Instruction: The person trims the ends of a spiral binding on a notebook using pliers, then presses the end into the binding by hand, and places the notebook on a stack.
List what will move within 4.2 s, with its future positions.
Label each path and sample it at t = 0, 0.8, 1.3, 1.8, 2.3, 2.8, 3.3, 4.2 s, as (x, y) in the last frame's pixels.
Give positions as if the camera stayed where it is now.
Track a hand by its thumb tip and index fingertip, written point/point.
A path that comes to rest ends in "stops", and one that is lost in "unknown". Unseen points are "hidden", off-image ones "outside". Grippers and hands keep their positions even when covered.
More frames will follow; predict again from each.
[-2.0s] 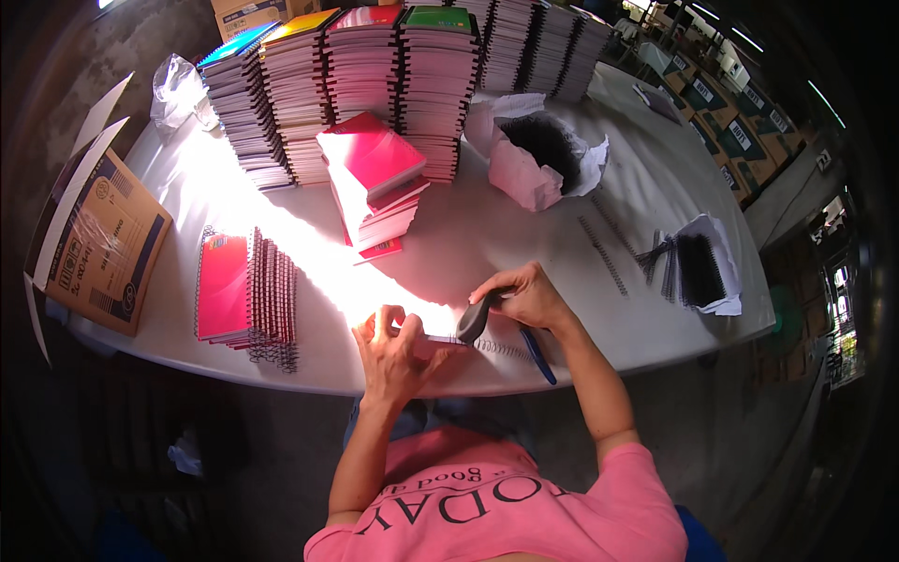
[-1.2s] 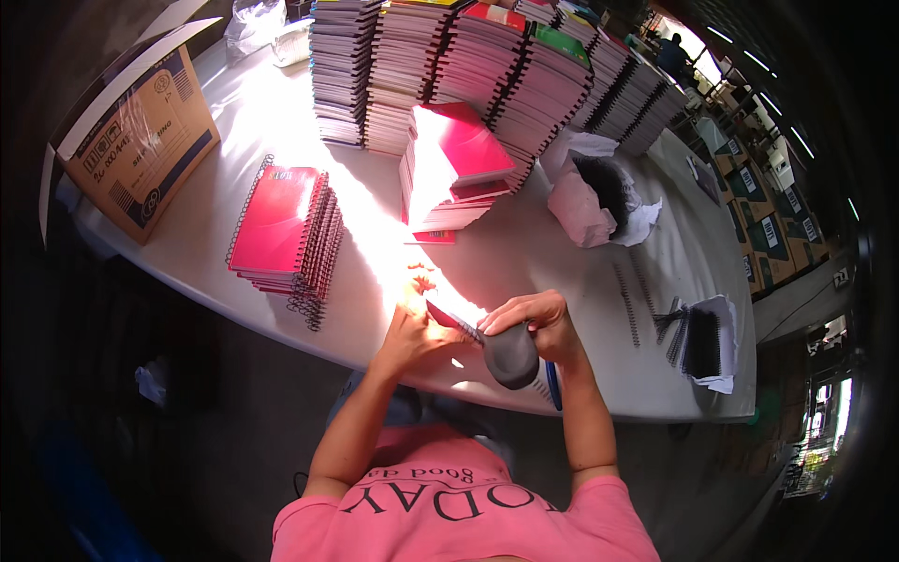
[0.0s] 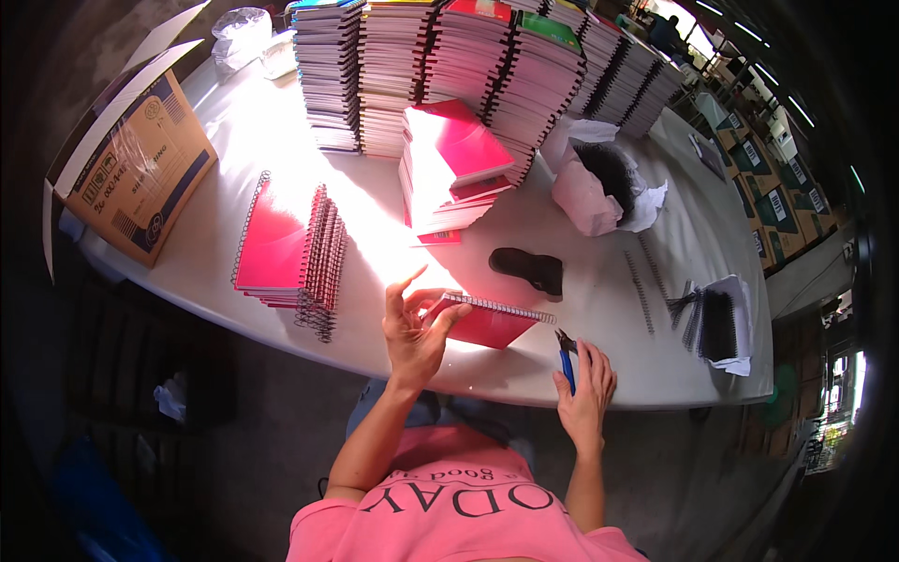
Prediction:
blue-handled pliers: (567, 360) (482, 377) (594, 350) stops
red notebook: (485, 322) (481, 288) (430, 287) (280, 236) stops
red notebook: (461, 142) (461, 142) (461, 142) (461, 142) (461, 142) (458, 138) (548, 199) (500, 332)
black spiral coil: (497, 306) (489, 290) (428, 260) (247, 234) (247, 221) stops
left hand: (462, 310)/(422, 267) (455, 322)/(403, 294) (373, 310)/(354, 295) (253, 266)/(236, 252) (247, 268)/(233, 250) (411, 258)/(369, 206) (453, 145)/(419, 110) (455, 309)/(458, 277)
right hand: (559, 371)/(585, 338) (483, 367)/(477, 335) (506, 327)/(518, 280) (316, 196)/(318, 168) (478, 137)/(509, 117) (473, 142)/(486, 140) (563, 215)/(577, 197) (539, 337)/(547, 317)

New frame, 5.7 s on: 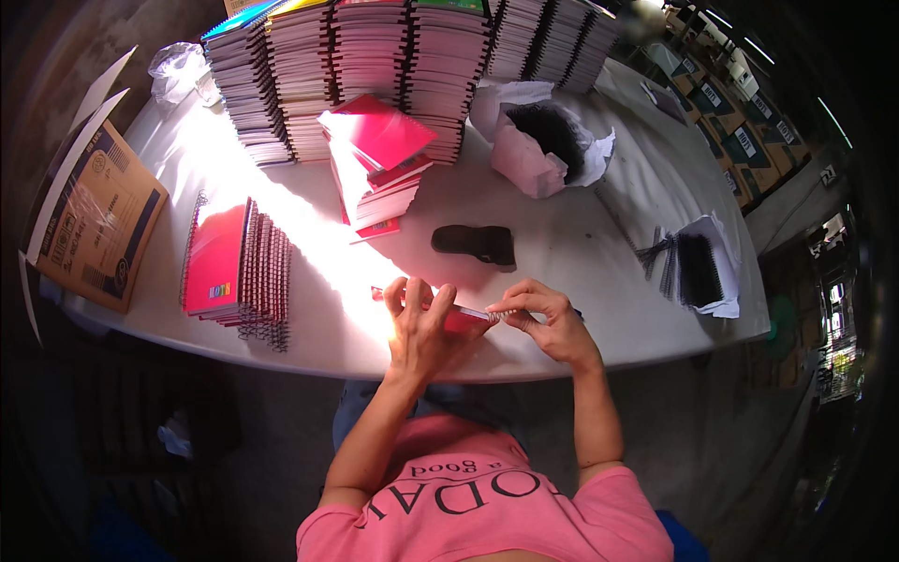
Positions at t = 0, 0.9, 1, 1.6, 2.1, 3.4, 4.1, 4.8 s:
black rubber pad: (473, 244) (489, 266) (500, 262) (512, 333) (475, 289) (423, 280) (488, 254) (488, 254)
blue-handled pliers: (577, 315) (577, 315) (577, 315) (577, 315) (577, 315) (577, 315) (489, 337) (444, 319)
red notebook: (461, 319) (454, 324) (451, 325) (444, 321) (435, 321) (448, 320) (441, 296) (439, 287)
black spiral coil: (497, 316) (526, 332) (523, 332) (544, 332) (493, 332) (472, 324) (454, 280) (447, 273)
left hand: (479, 319)/(452, 296) (479, 330)/(436, 308) (478, 331)/(434, 309) (467, 329)/(433, 306) (461, 330)/(425, 298) (447, 331)/(431, 305) (413, 291)/(346, 256) (410, 298)/(332, 256)
right hand: (507, 312)/(493, 307) (511, 252)/(500, 241) (513, 257)/(505, 249) (498, 316)/(494, 310) (480, 289)/(471, 282) (446, 272)/(435, 266) (480, 344)/(490, 306) (441, 338)/(441, 300)

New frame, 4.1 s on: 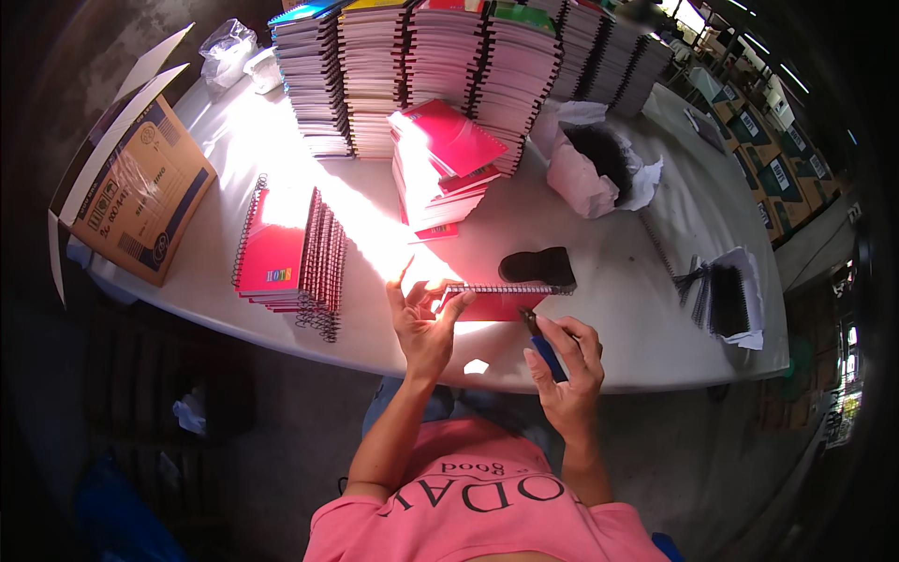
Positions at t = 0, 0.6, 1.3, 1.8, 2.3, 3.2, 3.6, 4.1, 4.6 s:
blue-handled pliers: (544, 346) (510, 324) (486, 352) (603, 340) stops
red notebook: (494, 303) (497, 294) (482, 289) (459, 292) (325, 122) (274, 236) stops
red notebook: (449, 138) (449, 138) (449, 138) (449, 138) (449, 138) (473, 129) (470, 303) (482, 315) (482, 316)
black spiral coil: (508, 289) (506, 281) (497, 273) (463, 260) (292, 133) (306, 237) stops
left hand: (469, 296)/(407, 255) (469, 302)/(398, 254) (463, 305)/(376, 277) (402, 307)/(319, 261) (262, 282)/(218, 260) (263, 283)/(233, 264) (521, 328)/(518, 277) (513, 319)/(484, 299) (506, 319)/(483, 295)
right hand: (532, 352)/(545, 317) (498, 343)/(503, 307) (499, 352)/(481, 329) (522, 313)/(536, 269) (351, 61)/(361, 30) (480, 131)/(501, 123) (498, 302)/(500, 279) (652, 249)/(666, 221) (695, 251)/(699, 236)

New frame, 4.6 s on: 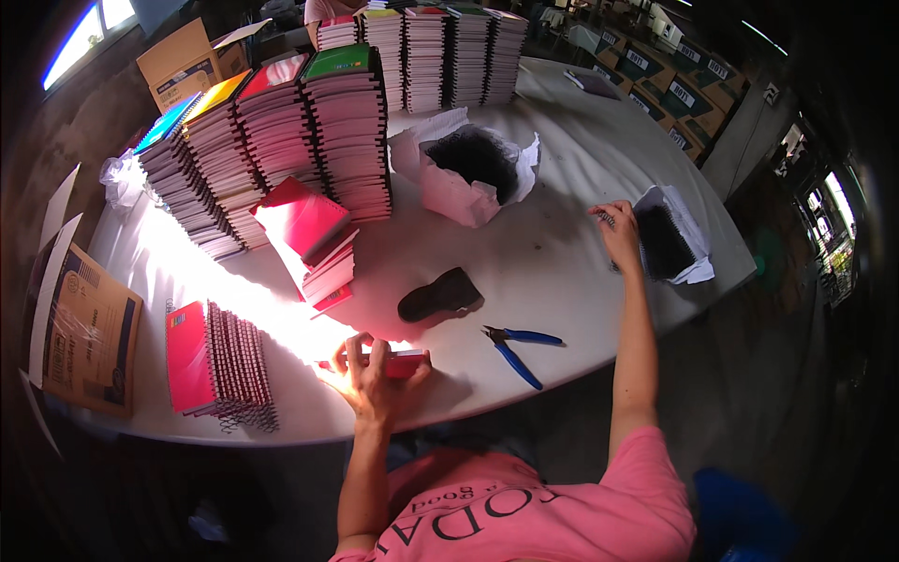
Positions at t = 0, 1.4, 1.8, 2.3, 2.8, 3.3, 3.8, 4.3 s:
black spiral coil: hidden hidden hidden (508, 275) (514, 294) (507, 295) (531, 308) (501, 373)
black spiral coil: hidden hidden hidden (464, 304) (470, 303) (435, 289) stops
bunch of black spiral coils: (612, 232) (571, 253) (562, 258) (532, 273) stops
left hand: (421, 358)/(388, 346) (419, 365)/(390, 350) (420, 366)/(392, 349) (424, 370)/(396, 351) (425, 368)/(396, 348) (426, 371)/(398, 349) (427, 369)/(396, 346) (420, 368)/(383, 368)
right hand: (601, 210)/(600, 193) (585, 220)/(586, 199) (591, 207)/(580, 179) (545, 247)/(533, 223) (565, 278)/(554, 276) (529, 264)/(551, 203) (615, 245)/(604, 199) (474, 325)/(475, 320)

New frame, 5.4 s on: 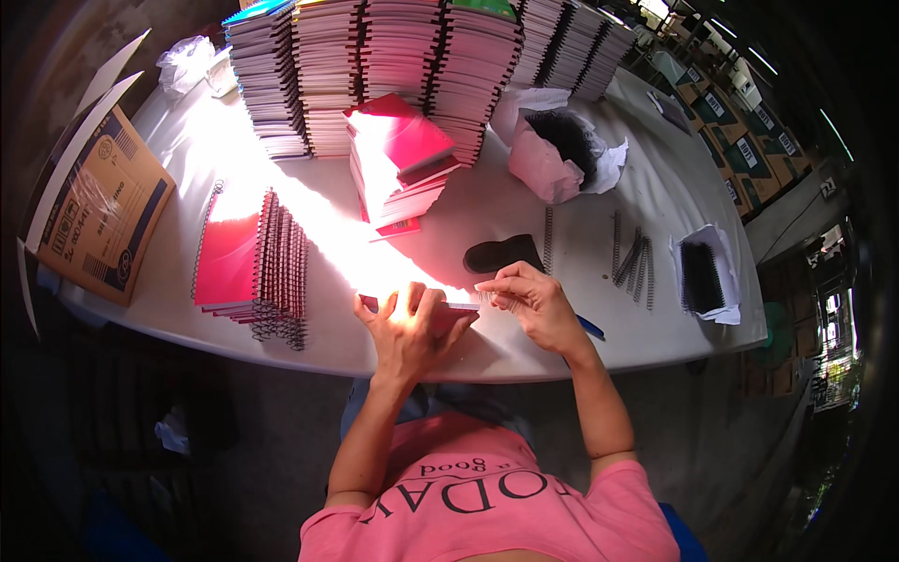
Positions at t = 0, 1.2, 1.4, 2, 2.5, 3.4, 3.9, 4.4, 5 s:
black rubber pad: (503, 256) (503, 256) (503, 256) (531, 288) (495, 337) (461, 314) (418, 298) (465, 245) (465, 245)
blue-handled pliers: (589, 327) (589, 327) (589, 327) (589, 327) (589, 327) (589, 327) (589, 327) (589, 327) (504, 334)
red notebook: (438, 315) (444, 315) (446, 316) (440, 322) (437, 321) (412, 303) (430, 321) (448, 302) (477, 280)
black spiral coil: (490, 296) (508, 316) (500, 309) (518, 332) (544, 352) (505, 332) (474, 328) (474, 288) (485, 278)
left hand: (465, 319)/(441, 302) (467, 320)/(445, 288) (467, 326)/(442, 288) (458, 329)/(425, 302) (452, 332)/(426, 307) (443, 315)/(407, 291) (436, 323)/(416, 300) (407, 291)/(398, 290) (454, 314)/(439, 316)
right hand: (495, 301)/(480, 288) (498, 318)/(498, 290) (509, 321)/(498, 294) (507, 289)/(495, 275) (488, 316)/(471, 307) (459, 300)/(440, 292) (437, 289)/(417, 278) (551, 331)/(582, 286) (491, 360)/(492, 323)

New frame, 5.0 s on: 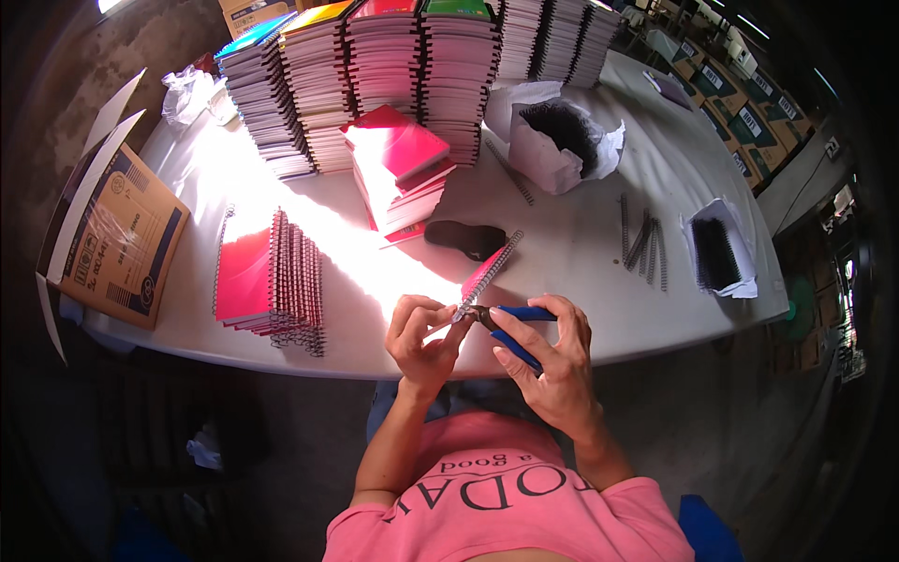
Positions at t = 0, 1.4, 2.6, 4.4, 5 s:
blue-handled pliers: (511, 326) (598, 310) stops
red notebook: (482, 277) (236, 260) (244, 267) stops
red notebook: (396, 143) (396, 143) (396, 143) (507, 328) (493, 316)
black spiral coil: (489, 274) (208, 258) (218, 259) stops
left hand: (464, 312)/(448, 314) (216, 321)/(188, 307) (424, 230)/(376, 180) (377, 129)/(355, 119) (484, 327)/(472, 283)
right hand: (500, 353)/(498, 316) (266, 201)/(271, 168) (482, 129)/(489, 120) (538, 328)/(538, 315) (519, 317)/(520, 295)

